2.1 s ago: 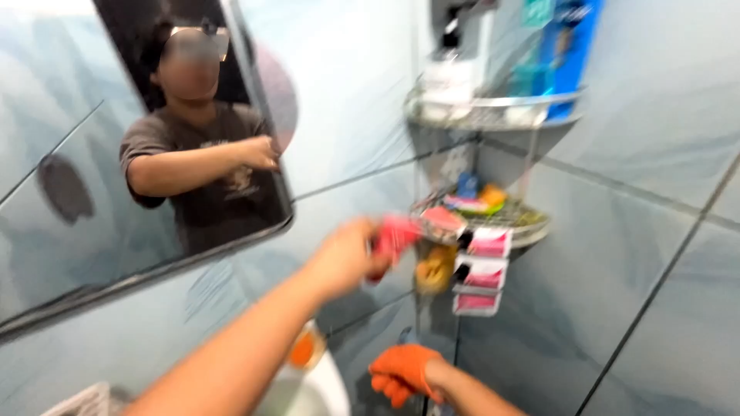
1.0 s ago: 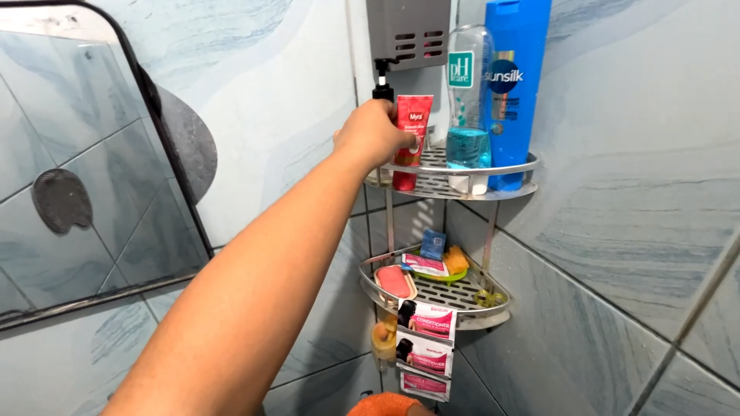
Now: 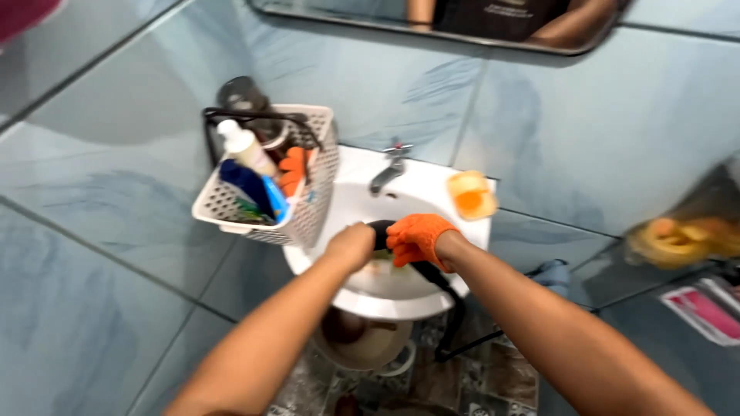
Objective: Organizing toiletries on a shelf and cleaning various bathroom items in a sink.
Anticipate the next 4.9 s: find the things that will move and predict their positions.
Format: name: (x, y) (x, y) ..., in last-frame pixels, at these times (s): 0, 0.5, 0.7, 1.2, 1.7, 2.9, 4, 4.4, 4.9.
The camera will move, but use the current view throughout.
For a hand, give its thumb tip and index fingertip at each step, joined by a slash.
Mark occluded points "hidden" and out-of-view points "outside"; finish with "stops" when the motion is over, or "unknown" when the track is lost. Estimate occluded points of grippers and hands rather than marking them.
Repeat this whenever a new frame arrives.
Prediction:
cream tube with white cap: (379, 266) (380, 279) (381, 269) (420, 206) (407, 242) (398, 253) (385, 249) (373, 232) (369, 228)
black handheld shower head: (382, 233) (370, 235) (374, 234) (383, 254) stops
left hand: (368, 246)/(370, 245) (355, 282)/(357, 269) (358, 278)/(359, 276) (405, 187)/(406, 187) (390, 235)/(395, 237) (365, 210)/(364, 202) (372, 231)/(361, 230) (363, 221)/(381, 234) (378, 222)/(386, 220)
right hand: (395, 233)/(392, 236) (373, 239)/(369, 242) (370, 250)/(373, 244) (431, 188)/(419, 226) (427, 214)/(424, 239) (376, 237)/(380, 252) (380, 222)/(376, 225) (375, 220)/(386, 224) (381, 231)/(388, 233)

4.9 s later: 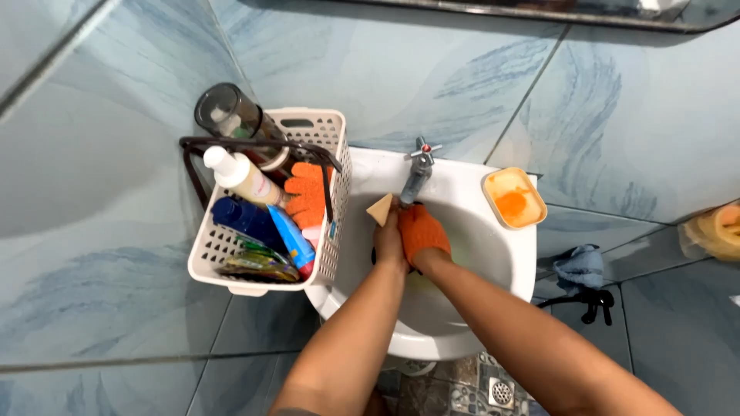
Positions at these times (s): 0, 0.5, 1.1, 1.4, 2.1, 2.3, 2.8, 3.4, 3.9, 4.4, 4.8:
cream tube with white cap: (382, 213) (416, 227) (421, 238) (561, 226) hidden hidden hidden hidden hidden hidden hidden
chrome cross tap handle: (424, 150) (413, 142) (439, 137) (439, 137) hidden hidden hidden hidden hidden hidden hidden
left hand: (392, 205)/(399, 200) (412, 209)/(405, 204) (408, 226)/(405, 222) (540, 202)/(539, 191) unknown
right hand: (399, 218)/(406, 218) (427, 157)/(404, 136) (432, 192)/(437, 178) (513, 247)/(502, 229) outside unknown

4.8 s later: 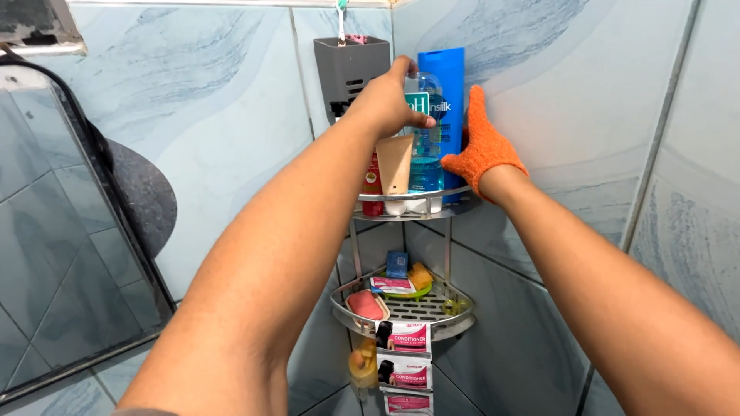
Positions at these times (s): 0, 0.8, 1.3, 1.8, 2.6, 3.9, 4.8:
left hand: (432, 129)/(411, 70) (450, 107)/(399, 59) (457, 105)/(399, 57) (430, 117)/(387, 96) (355, 137)/(321, 115) (407, 137)/(402, 129) (393, 132)/(384, 124)
right hand: (446, 165)/(481, 86) (463, 160)/(484, 120) (463, 142)/(490, 112) (453, 168)/(456, 160) (412, 179)/(421, 161) (415, 190)/(419, 180) (401, 257)/(413, 227)

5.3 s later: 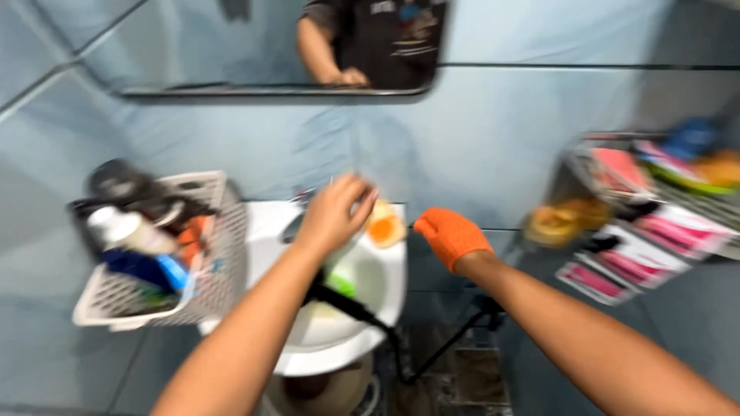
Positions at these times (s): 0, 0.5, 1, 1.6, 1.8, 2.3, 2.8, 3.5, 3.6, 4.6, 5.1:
black handheld shower head: (314, 287) (314, 287) (277, 306) (268, 303) (268, 304) (263, 303) (292, 302) (312, 316) stops
green scrub brush: (340, 284) (340, 284) (315, 301) (314, 295) (314, 294) (313, 289) (343, 251) (286, 285) (274, 284) (337, 270) outside
translucent mesh drawstring pouch: (326, 312) (326, 312) hidden hidden hidden (321, 314) (335, 287) (305, 321) (296, 320) (452, 254) (608, 188)
left hand: (375, 195)/(369, 193) (322, 279)/(320, 273) (297, 325)/(306, 307) (294, 339)/(296, 310) (294, 340)/(298, 311) (287, 343)/(295, 317) (322, 330)/(328, 301) (285, 311)/(287, 302) (278, 313)/(282, 306) (343, 274)/(347, 274) (660, 170)/(649, 157)
right hand: (416, 228)/(417, 229) (341, 255)/(361, 214) (318, 315)/(314, 287) (321, 332)/(324, 331) (309, 336)/(316, 326) (316, 311)/(328, 297) (346, 276)/(348, 267) (287, 290)/(300, 288) (276, 290)/(285, 280) (359, 289)/(355, 267) outside

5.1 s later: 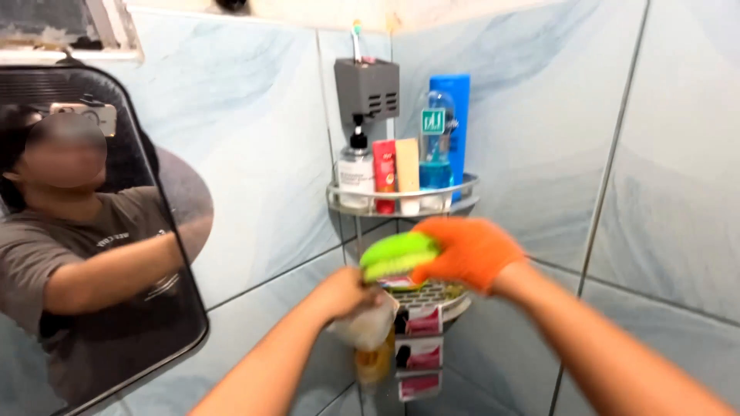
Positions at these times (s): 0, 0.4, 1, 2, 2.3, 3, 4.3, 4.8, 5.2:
green scrub brush: (399, 254) (527, 44) (449, 38) outside outside outside stops
translucent mesh drawstring pouch: (367, 324) (436, 206) (429, 214) outside outside outside (400, 385) (399, 364) (397, 363)
left hand: (380, 299)/(371, 294) (434, 170)/(438, 167) (433, 181)/(434, 179) outside outside outside (395, 344)/(395, 345) (394, 335)/(395, 331) (394, 318)/(393, 309)
right hand: (415, 278)/(415, 239) (524, 66)/(549, 52) (459, 47)/(468, 17) outside outside outside (398, 354)/(396, 348) (400, 320)/(397, 326) (411, 340)/(410, 327)

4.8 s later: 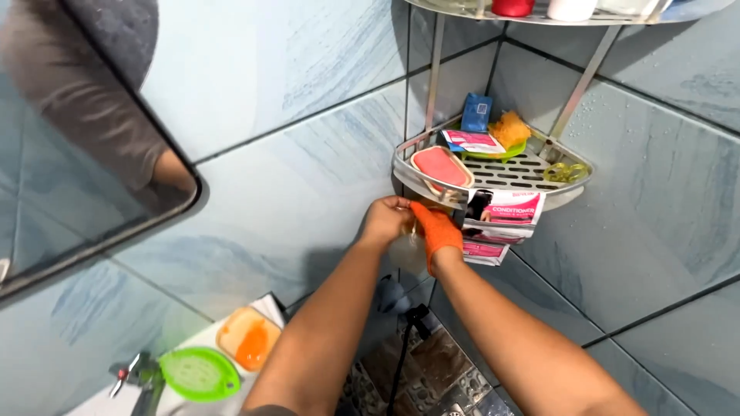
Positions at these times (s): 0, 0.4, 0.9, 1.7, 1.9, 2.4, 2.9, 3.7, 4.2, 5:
translucent mesh drawstring pouch: (407, 251) (408, 242) hidden hidden hidden (425, 250) (415, 250) (373, 272) (370, 289) (423, 234)
left hand: (412, 213)/(415, 207) (416, 195)/(418, 183) (415, 166)/(422, 158) (417, 177)/(420, 167) (439, 169)/(440, 162) (421, 189)/(418, 196) (403, 198)/(412, 203) (378, 229)/(380, 223) (363, 270)/(361, 268) (424, 206)/(422, 200)
right hand: (420, 205)/(416, 208) (435, 217)/(439, 200) (431, 206)/(438, 196) (484, 233)/(489, 230) (440, 221)/(448, 220) (432, 213)/(438, 219) (443, 218)/(443, 215) (391, 221)/(384, 222) (371, 225)/(367, 219) (414, 264)/(427, 239)

